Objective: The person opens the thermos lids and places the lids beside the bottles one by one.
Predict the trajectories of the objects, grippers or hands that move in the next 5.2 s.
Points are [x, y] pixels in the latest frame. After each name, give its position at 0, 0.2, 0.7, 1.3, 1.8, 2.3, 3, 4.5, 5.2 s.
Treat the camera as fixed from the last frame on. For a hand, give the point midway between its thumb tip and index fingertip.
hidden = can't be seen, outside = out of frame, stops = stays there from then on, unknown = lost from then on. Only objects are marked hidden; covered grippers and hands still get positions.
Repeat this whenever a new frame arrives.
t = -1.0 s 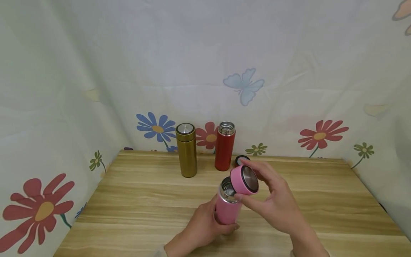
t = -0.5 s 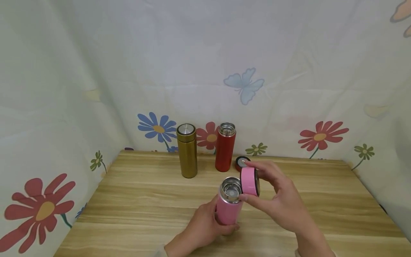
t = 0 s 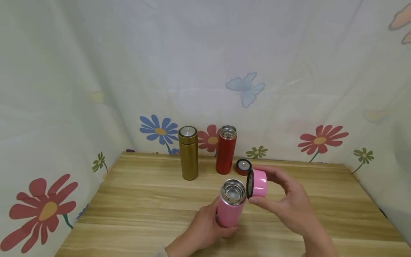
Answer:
pink thermos lid: [257, 183] [259, 186] [259, 193] [261, 199] [258, 207] [256, 211] [254, 216] stops
right hand: [247, 181] [250, 183] [249, 189] [247, 195] [246, 207] [247, 210] [245, 217] stops

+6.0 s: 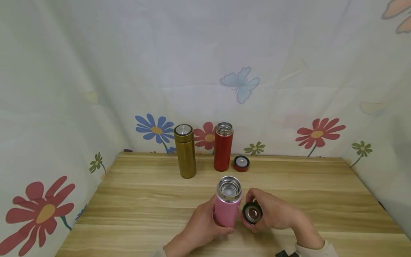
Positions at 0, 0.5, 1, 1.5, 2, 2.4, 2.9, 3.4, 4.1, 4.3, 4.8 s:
pink thermos bottle: [227, 203] [228, 201] [225, 188] [224, 177] [224, 171] [223, 169] [223, 165] [224, 164] stops
pink thermos lid: [252, 213] [252, 209] [252, 198] [250, 190] [248, 185] [246, 181] [244, 179] stops
left hand: [227, 211] [227, 209] [224, 195] [223, 185] [222, 178] [223, 175] [223, 171] stops
right hand: [244, 214] [244, 209] [243, 198] [241, 189] [239, 183] [238, 178] [236, 176] [236, 177] [238, 177] [239, 178] [244, 181]

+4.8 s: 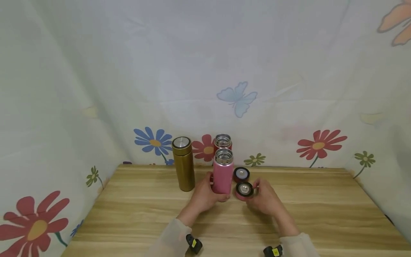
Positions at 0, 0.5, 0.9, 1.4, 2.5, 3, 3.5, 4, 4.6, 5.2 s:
gold thermos bottle: [185, 170] [185, 170] [185, 170] [185, 170] [185, 170] [184, 171] [184, 172] [183, 174] [182, 179] [183, 185]
gold thermos lid with silver top: [182, 145] [182, 145] [182, 145] [182, 145] [182, 145] [181, 145] [181, 146] [180, 147] [177, 150] [180, 155]
left hand: [219, 183] [212, 187] [201, 191] [184, 188] [175, 169] [181, 167] [181, 167] [180, 169] [179, 175] [181, 181]
right hand: [245, 193] [243, 188] [234, 191] [215, 192] [192, 182] [190, 179] [188, 178] [188, 180] [188, 183] [188, 186]

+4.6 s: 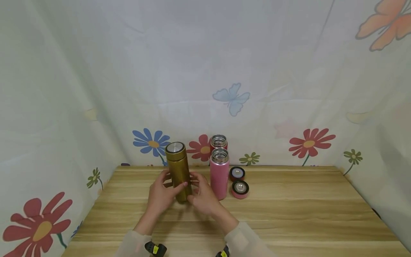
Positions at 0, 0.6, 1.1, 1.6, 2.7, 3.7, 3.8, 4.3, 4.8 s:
gold thermos bottle: [180, 178] [182, 183] [188, 187] [196, 192] [216, 205] [221, 212] stops
gold thermos lid with silver top: [175, 151] [178, 155] [184, 159] [195, 164] [217, 177] [223, 185] [223, 185] [223, 188] [223, 192]
left hand: [177, 174] [179, 180] [185, 184] [194, 189] [213, 200] [218, 209] stops
right hand: [186, 182] [186, 185] [189, 188] [198, 192] [215, 204] [220, 212] [219, 213] stops

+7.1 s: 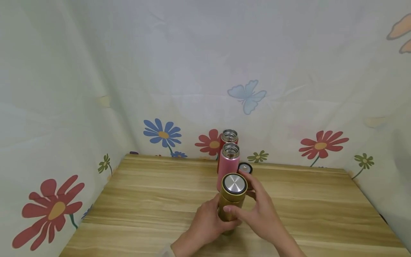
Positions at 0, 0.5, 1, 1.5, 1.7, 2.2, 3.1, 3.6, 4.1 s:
right hand: [228, 186] [222, 184] [223, 184] [223, 184] [223, 183] [224, 183] [226, 183] [224, 182] [219, 184]

